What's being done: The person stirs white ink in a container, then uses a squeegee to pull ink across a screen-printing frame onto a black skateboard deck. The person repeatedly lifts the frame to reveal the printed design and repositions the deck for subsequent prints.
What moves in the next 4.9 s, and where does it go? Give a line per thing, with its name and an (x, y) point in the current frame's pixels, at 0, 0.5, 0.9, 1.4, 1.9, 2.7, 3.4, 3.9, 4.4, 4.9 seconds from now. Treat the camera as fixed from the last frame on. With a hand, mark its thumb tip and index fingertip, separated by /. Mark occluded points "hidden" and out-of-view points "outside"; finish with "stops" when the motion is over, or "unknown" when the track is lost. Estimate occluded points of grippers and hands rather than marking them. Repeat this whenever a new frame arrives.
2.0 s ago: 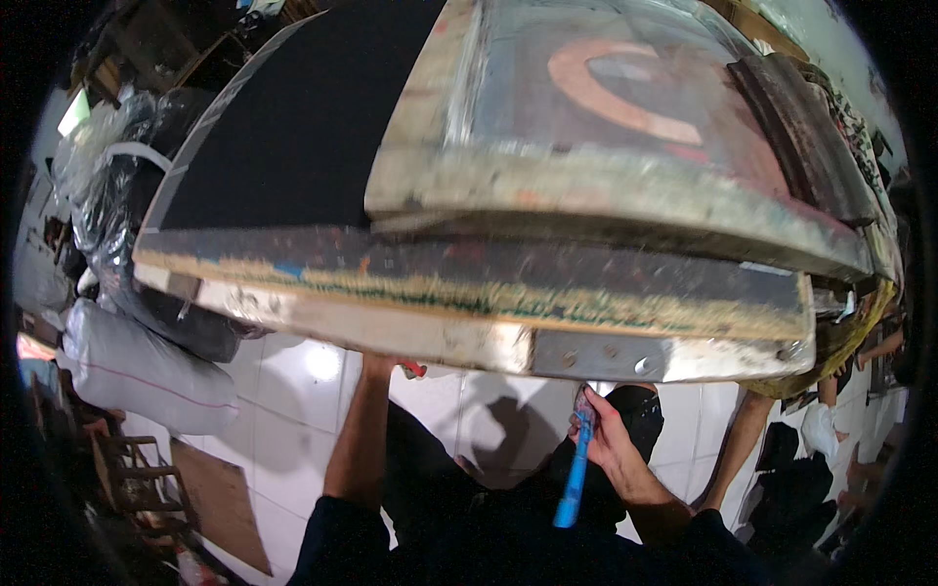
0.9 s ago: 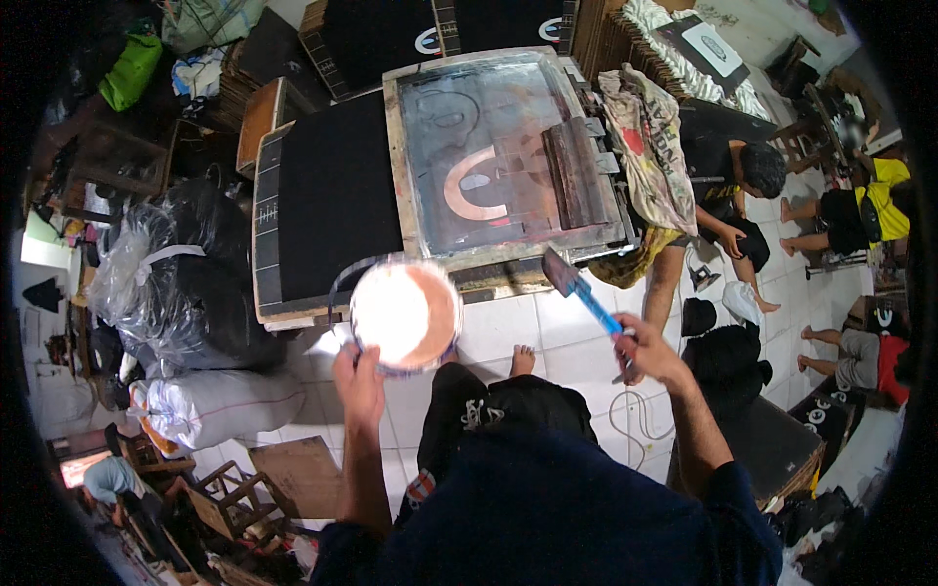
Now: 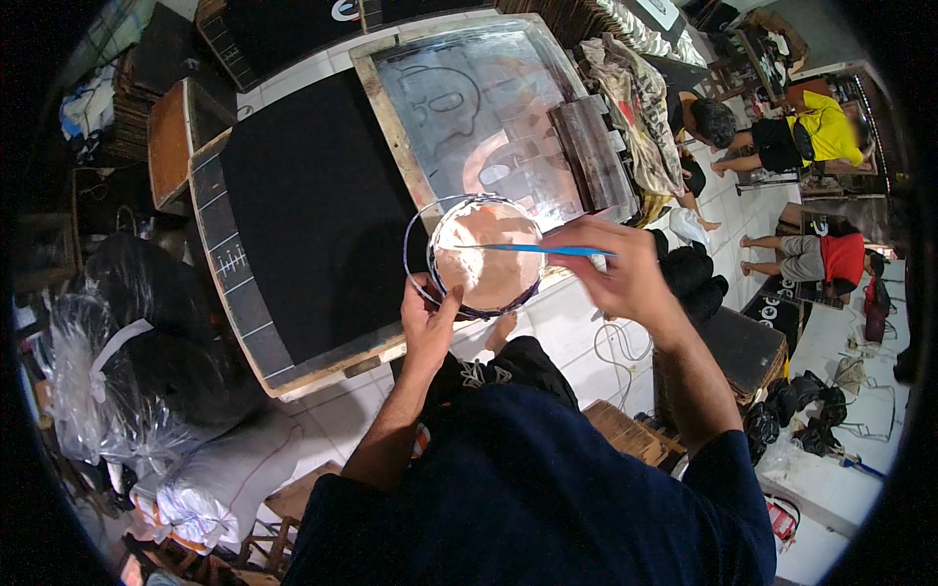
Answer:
small white ink bucket with wire handle: (487, 255) (480, 255) (476, 252) (485, 246) (487, 246) (483, 249) (459, 251) (459, 248) (479, 245) (474, 248)
blue-handled spatula: (531, 249) (503, 233) (500, 225) (502, 245) (492, 249) (496, 231) (496, 225) (495, 250) (500, 221) (504, 257)
left hand: (455, 285)/(439, 281) (453, 283)/(439, 278) (441, 279)/(430, 273) (459, 274)/(446, 268) (463, 271)/(451, 265) (456, 273)/(446, 269) (427, 277)/(419, 269) (433, 275)/(419, 271) (448, 273)/(436, 267) (447, 275)/(434, 266)
right hand: (566, 263)/(552, 242) (509, 246)/(502, 233) (521, 236)/(506, 226) (520, 227)/(514, 226) (507, 244)/(508, 238) (511, 246)/(510, 237) (502, 236)/(499, 222) (505, 237)/(496, 230) (503, 227)/(505, 216) (504, 244)/(499, 237)

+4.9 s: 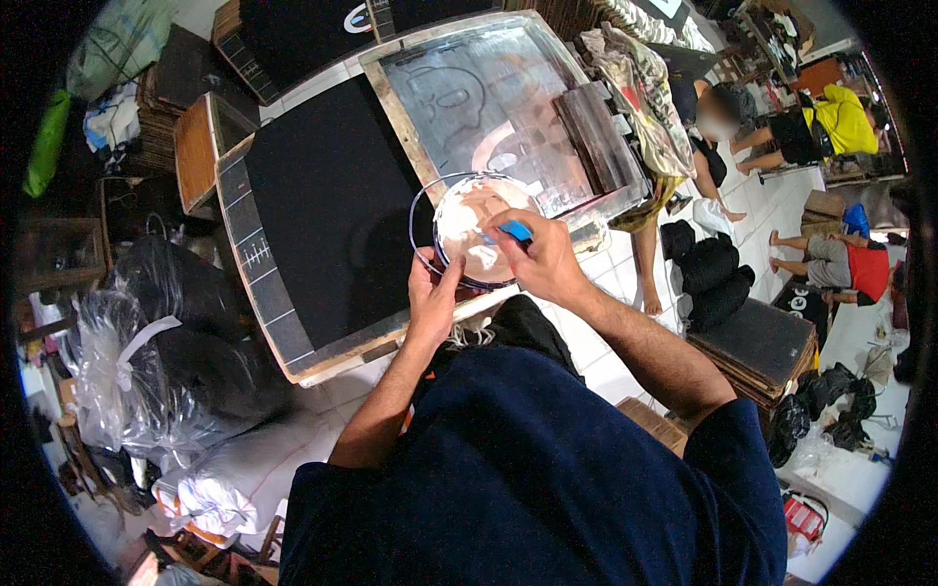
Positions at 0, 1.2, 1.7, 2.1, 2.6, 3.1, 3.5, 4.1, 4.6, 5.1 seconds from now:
small white ink bucket with wire handle: (482, 230) (513, 235) (529, 237) (529, 234) (532, 229) (527, 227) (520, 234) (528, 229) stops
blue-handled spatula: (506, 233) (541, 237) (543, 249) (538, 228) (549, 216) (543, 254) (530, 233) (546, 248) (538, 212) (554, 209)
left hand: (457, 256)/(445, 250) (487, 262)/(473, 258) (511, 261)/(497, 258) (513, 259)/(498, 256) (515, 258)/(498, 257) (510, 257)/(492, 254) (507, 258)/(489, 257) (511, 252)/(494, 253) (516, 252)/(497, 249) (511, 260)/(492, 258)
right hand: (505, 220)/(501, 214) (554, 244)/(560, 233) (559, 245)/(560, 219) (566, 238)/(562, 215) (564, 235)/(558, 215) (563, 249)/(562, 233) (566, 240)/(558, 221) (570, 247)/(559, 234) (559, 225)/(568, 205) (569, 235)/(571, 217)

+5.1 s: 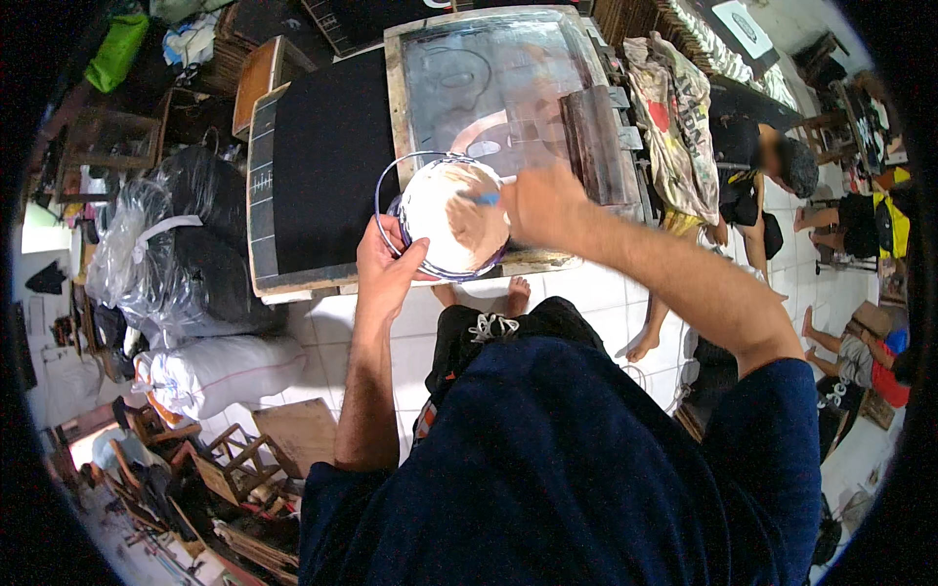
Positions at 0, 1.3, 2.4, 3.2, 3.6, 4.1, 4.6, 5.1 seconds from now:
blue-handled spatula: (488, 199) (463, 199) (472, 210) (476, 243) (457, 251) (490, 206) (468, 252) (467, 229)
right hand: (495, 230)/(511, 214) (493, 222)/(497, 208) (511, 215)/(500, 200) (486, 242)/(509, 236) (469, 258)/(495, 259) (495, 228)/(517, 233) (486, 285)/(504, 276) (486, 247)/(504, 228)

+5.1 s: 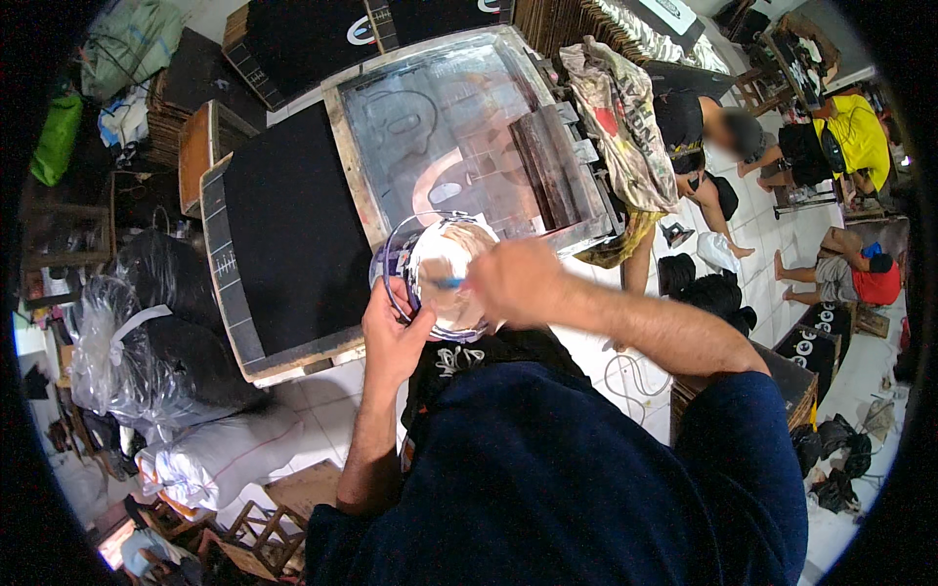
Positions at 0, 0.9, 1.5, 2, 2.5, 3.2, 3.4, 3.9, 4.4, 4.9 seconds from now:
blue-handled spatula: (454, 283) (473, 289) (454, 237) (478, 268) (449, 314) (467, 246) (450, 294) (460, 228) (472, 269) (497, 271)
left hand: (432, 301)/(410, 293) (419, 306)/(400, 303) (425, 305)/(404, 300) (421, 305)/(402, 301) (411, 302)/(392, 298) (422, 297)/(404, 293) (421, 296)/(402, 293) (422, 296)/(402, 292) (417, 292)/(398, 289) (409, 294)/(393, 290)
right hand: (478, 297)/(488, 274) (487, 309)/(502, 297) (481, 268)/(488, 253) (491, 292)/(507, 272) (491, 327)/(489, 310) (490, 266)/(505, 246) (470, 294)/(488, 279) (481, 258)/(491, 235) (487, 280)/(507, 274) (520, 270)/(542, 294)

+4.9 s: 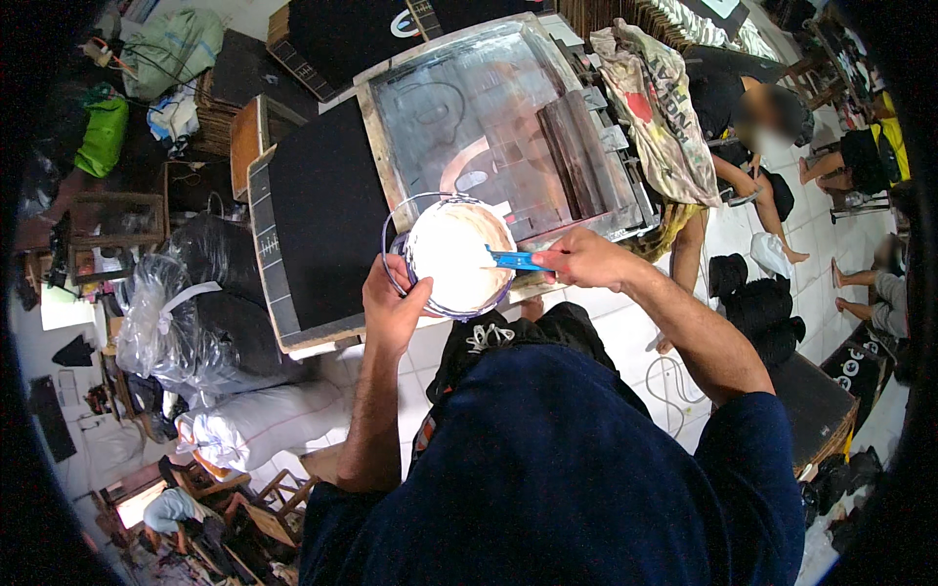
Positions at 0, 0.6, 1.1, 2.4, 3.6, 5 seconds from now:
small white ink bucket with wire handle: (459, 256) (412, 252) (321, 313) (324, 276) (433, 251) (329, 278)
blue-handled spatula: (510, 259) (511, 233) (469, 209) (455, 226) (465, 229) (460, 206)
left hand: (423, 278)/(407, 273) (374, 279)/(362, 269) (285, 341)/(277, 324) (286, 300)/(282, 281) (392, 275)/(381, 262) (296, 313)/(288, 295)
right hand: (532, 259)/(555, 285) (560, 245)/(573, 276) (488, 230)/(489, 247) (471, 261)/(478, 265) (512, 235)/(525, 222) (473, 226)/(480, 238)

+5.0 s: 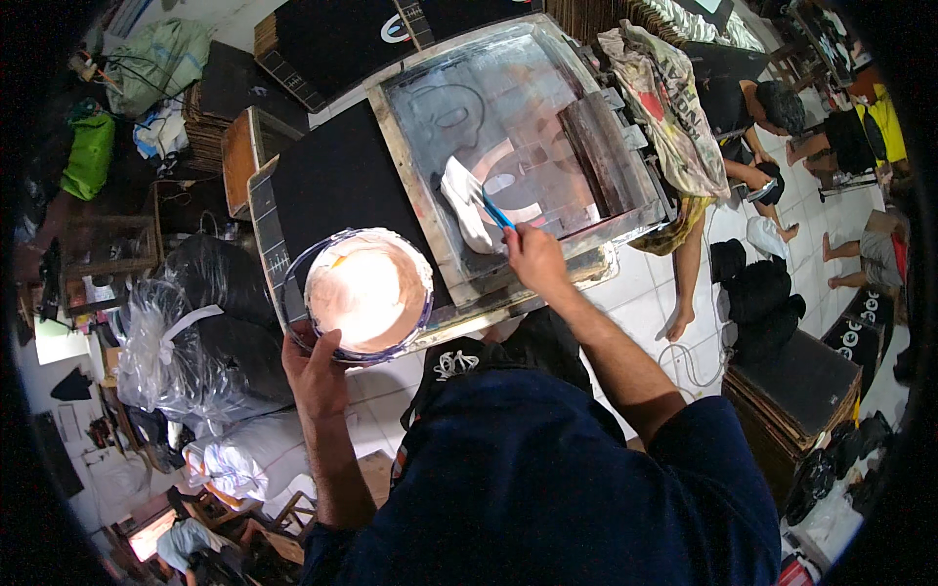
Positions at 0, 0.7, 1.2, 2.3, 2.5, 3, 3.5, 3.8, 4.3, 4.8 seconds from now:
small white ink bucket with wire handle: (366, 293) (350, 282) (420, 294) (471, 315) (438, 279) hidden hidden hidden hidden hidden
blue-handled spatula: (491, 209) (498, 250) (582, 257) (478, 284) (434, 246) hidden hidden hidden hidden hidden
dark wooden squeegee: (599, 154) (599, 154) (599, 154) hidden hidden hidden (597, 155) (592, 146) (524, 175) (534, 179)
left hand: (334, 334)/(321, 314) (313, 312)/(305, 302) (376, 319)/(363, 303) (453, 321)/(451, 317) (427, 287)/(424, 283) (426, 309)/(431, 311) (406, 406)/(411, 404) (365, 455)/(363, 457) (252, 349)/(250, 349) (246, 215)/(237, 200)
right hand: (506, 229)/(512, 241) (516, 288)/(524, 291) (637, 291)/(645, 299) (524, 448)/(526, 449) (530, 442)/(531, 442) (560, 387)/(562, 384) (610, 171)/(642, 144) (602, 159)/(623, 144) (545, 186)/(567, 169) (547, 192)/(573, 178)

